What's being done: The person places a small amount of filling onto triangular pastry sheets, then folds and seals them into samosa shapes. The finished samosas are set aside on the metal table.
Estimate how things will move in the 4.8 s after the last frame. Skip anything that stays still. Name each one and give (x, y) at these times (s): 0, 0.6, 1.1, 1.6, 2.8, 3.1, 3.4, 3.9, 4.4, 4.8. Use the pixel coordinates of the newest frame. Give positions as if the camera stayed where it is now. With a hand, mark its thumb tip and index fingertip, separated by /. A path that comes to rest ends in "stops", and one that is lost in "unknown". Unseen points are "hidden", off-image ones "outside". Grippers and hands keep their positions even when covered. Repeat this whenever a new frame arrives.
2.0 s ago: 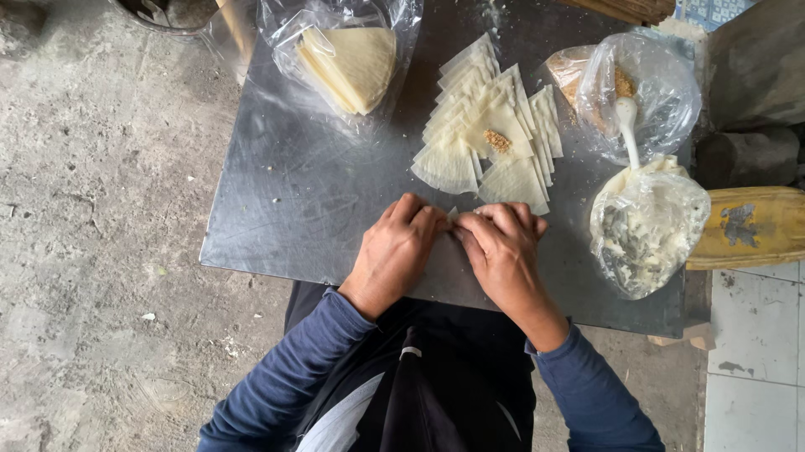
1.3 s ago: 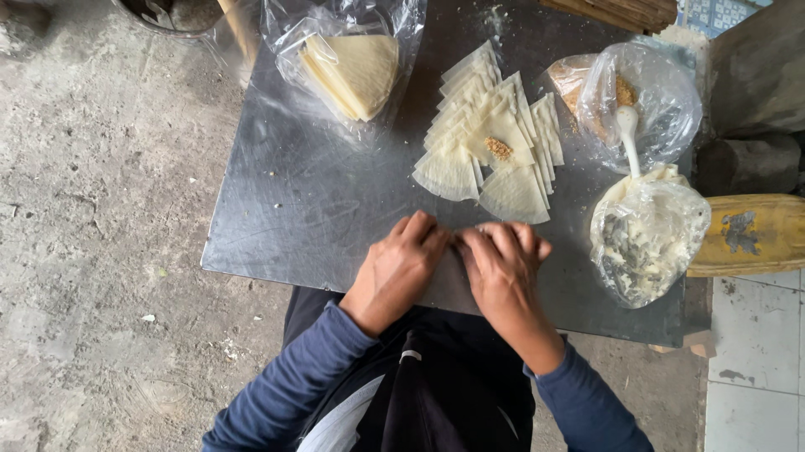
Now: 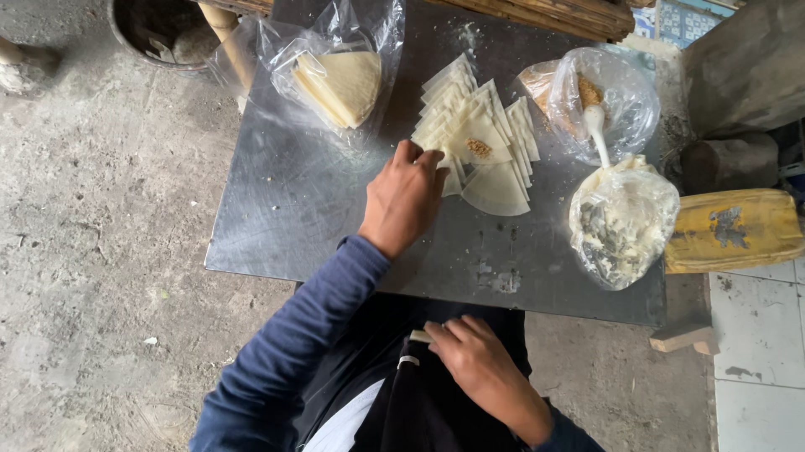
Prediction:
triangular pastry sheet with filling: (479, 141) (479, 143) (476, 143) (477, 143) (455, 264) (455, 265) (454, 266) (445, 269) stops
thin triangular pastry sheet: hidden hidden hidden hidden (489, 243) (489, 244) (489, 244) (481, 245) (504, 183) (492, 230)
left hand: (444, 171)/(437, 155) (455, 144)/(444, 138) (448, 135)/(443, 131) (466, 157)/(459, 150) (430, 278)/(411, 265) (426, 277)/(414, 270) (421, 271)/(412, 266) (415, 273)/(407, 260) (416, 274)/(405, 260) (418, 277)/(409, 269)
right hand: (431, 346)/(430, 320) (511, 194)/(518, 180) (501, 162)/(510, 156) (481, 169)/(480, 162) (480, 298)/(482, 277) (479, 288)/(486, 272) (489, 280)/(487, 266) (505, 228)/(513, 223) (527, 183)/(527, 163) (475, 297)/(476, 277)

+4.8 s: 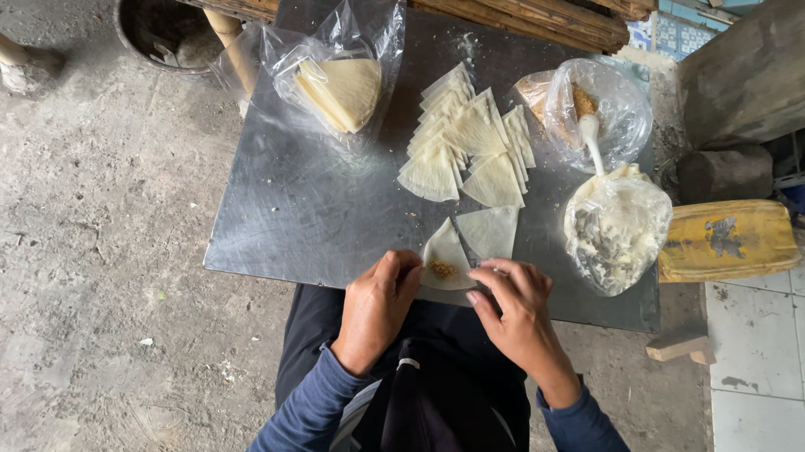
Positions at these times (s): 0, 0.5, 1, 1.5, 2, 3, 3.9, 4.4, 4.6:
triangular pastry sheet with filling: (444, 261) (446, 257) (446, 256) (446, 256) (444, 256) (448, 248) (446, 238) (446, 232) (447, 229)
left hand: (419, 270)/(410, 262) (430, 270)/(427, 256) (436, 274)/(433, 265) (432, 288)/(438, 267) (439, 291)/(443, 263) (437, 257)/(433, 249) (436, 241)/(432, 230) (437, 235)/(432, 228) (440, 235)/(437, 226)
right hand: (474, 292)/(475, 272) (469, 280)/(468, 270) (458, 275)/(461, 256) (454, 296)/(451, 273) (457, 272)/(451, 255) (449, 267)/(452, 250) (452, 254)/(453, 242) (451, 244)/(453, 235) (453, 235)/(452, 226)

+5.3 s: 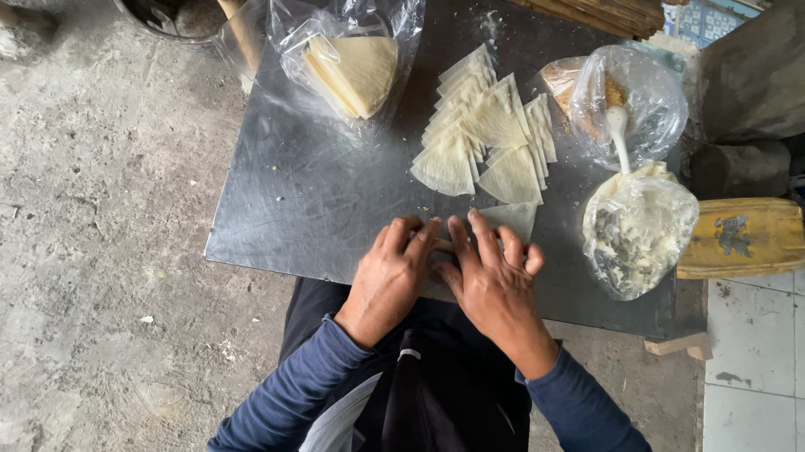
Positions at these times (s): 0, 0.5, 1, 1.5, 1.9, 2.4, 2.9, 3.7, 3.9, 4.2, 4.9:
triangular pastry sheet with filling: (443, 245) (442, 250) (422, 323) hidden hidden hidden hidden hidden hidden hidden hidden
thin triangular pastry sheet: (511, 220) (511, 220) (505, 228) (498, 232) (467, 258) (466, 258) stops
thin triangular pastry sheet: (444, 168) (444, 168) (444, 168) (444, 168) (444, 168) (444, 168) (444, 168) (444, 172) (437, 174) (428, 192) (413, 211)
white plastic spoon: (619, 134) (619, 134) (619, 134) (619, 134) (619, 134) (619, 134) (610, 131) (602, 129) (607, 123) (606, 123) (623, 109)
left hand: (425, 258)/(435, 220) (429, 244)/(435, 221) (478, 225)/(469, 204) (473, 226)/(466, 215) (440, 259)/(440, 252) (439, 259)/(437, 250) (426, 227)/(412, 204) (426, 169)/(411, 158) (417, 174)/(406, 161) (407, 187)/(400, 177) (393, 204)/(385, 196)
right hand: (439, 263)/(456, 219) (441, 275)/(452, 236) (427, 333)/(429, 311) (457, 375)/(454, 341) (567, 234)/(562, 209) (533, 213)/(534, 189) (623, 141)/(639, 137) (600, 155)/(616, 133) (618, 142)/(628, 129) (610, 131)/(615, 122) (636, 127)/(639, 113)

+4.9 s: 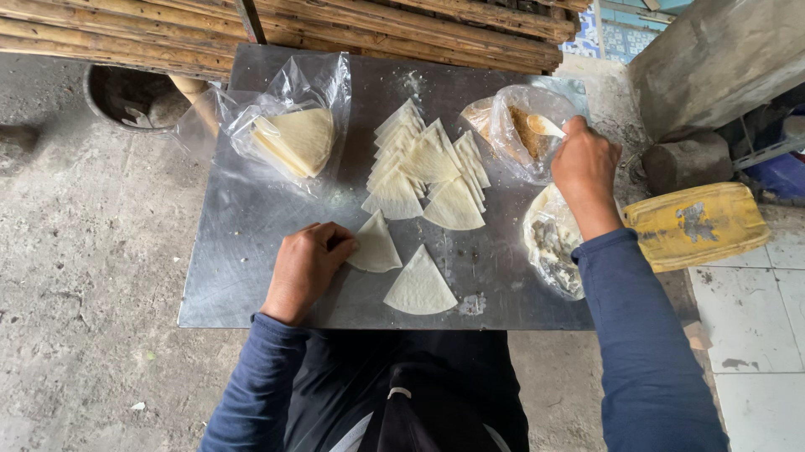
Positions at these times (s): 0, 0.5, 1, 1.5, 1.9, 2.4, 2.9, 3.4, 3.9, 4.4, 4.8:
white plastic spoon: (552, 129) (540, 138) (558, 134) (450, 264) (444, 282) (485, 259) (535, 137) (566, 138) (400, 240) (400, 241) (529, 161)
left hand: (354, 244)/(347, 237) (352, 236)/(348, 228) (347, 226)/(343, 220) stops
right hand: (568, 142)/(568, 131) (556, 146)/(555, 139) (585, 142)/(578, 140) (478, 262)/(473, 262) (473, 287)/(467, 277) (515, 264)/(509, 257) (556, 147)/(554, 142) (592, 146)/(586, 146) (426, 238)/(422, 235) (428, 242)/(423, 237) (558, 172)/(551, 169)

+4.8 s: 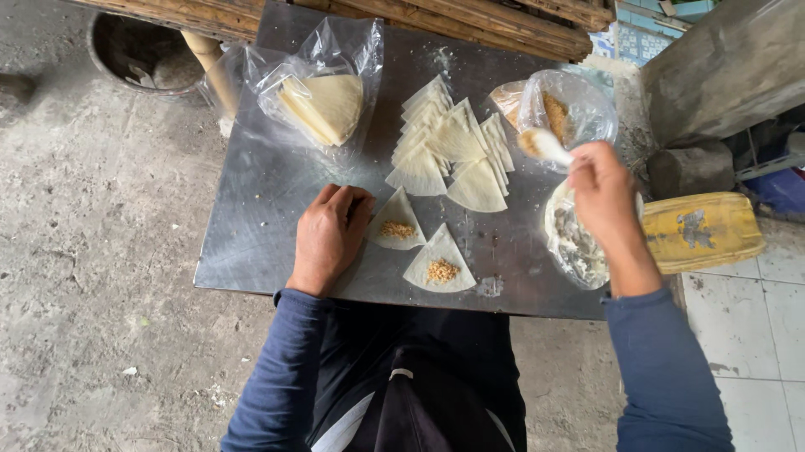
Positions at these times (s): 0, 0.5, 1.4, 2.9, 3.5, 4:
white plastic spoon: (553, 149) (570, 142) (499, 184) (561, 137) (514, 140) (474, 133)
right hand: (580, 163)/(573, 159) (590, 150)/(588, 146) (529, 196)/(520, 189) (586, 139)/(578, 141) (544, 146)/(537, 144) (495, 146)/(489, 135)

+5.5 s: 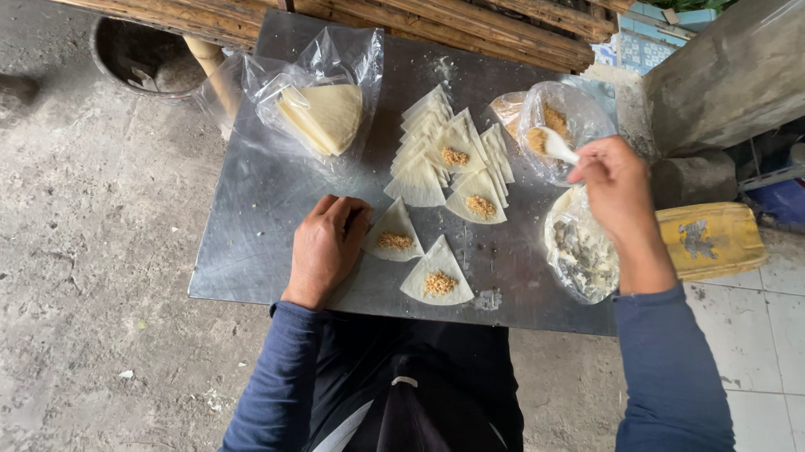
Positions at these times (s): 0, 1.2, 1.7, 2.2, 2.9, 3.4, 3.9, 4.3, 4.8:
white plastic spoon: (558, 149) (467, 181) (577, 144) (556, 146) stops
left hand: (365, 214)/(364, 208) (366, 215)/(364, 211) (383, 290)/(374, 273) (406, 298)/(397, 289) (416, 290)/(410, 273) (419, 294)/(418, 278) (427, 302)/(427, 286) (431, 314)/(432, 290) (423, 308)/(429, 287)
right hand: (585, 159)/(580, 156) (491, 187)/(486, 185) (601, 150)/(609, 129) (460, 302)/(468, 293) (459, 300)/(464, 297) (466, 299)/(459, 286) (441, 304)/(447, 287) (445, 319)/(444, 298) (442, 318)/(440, 297)

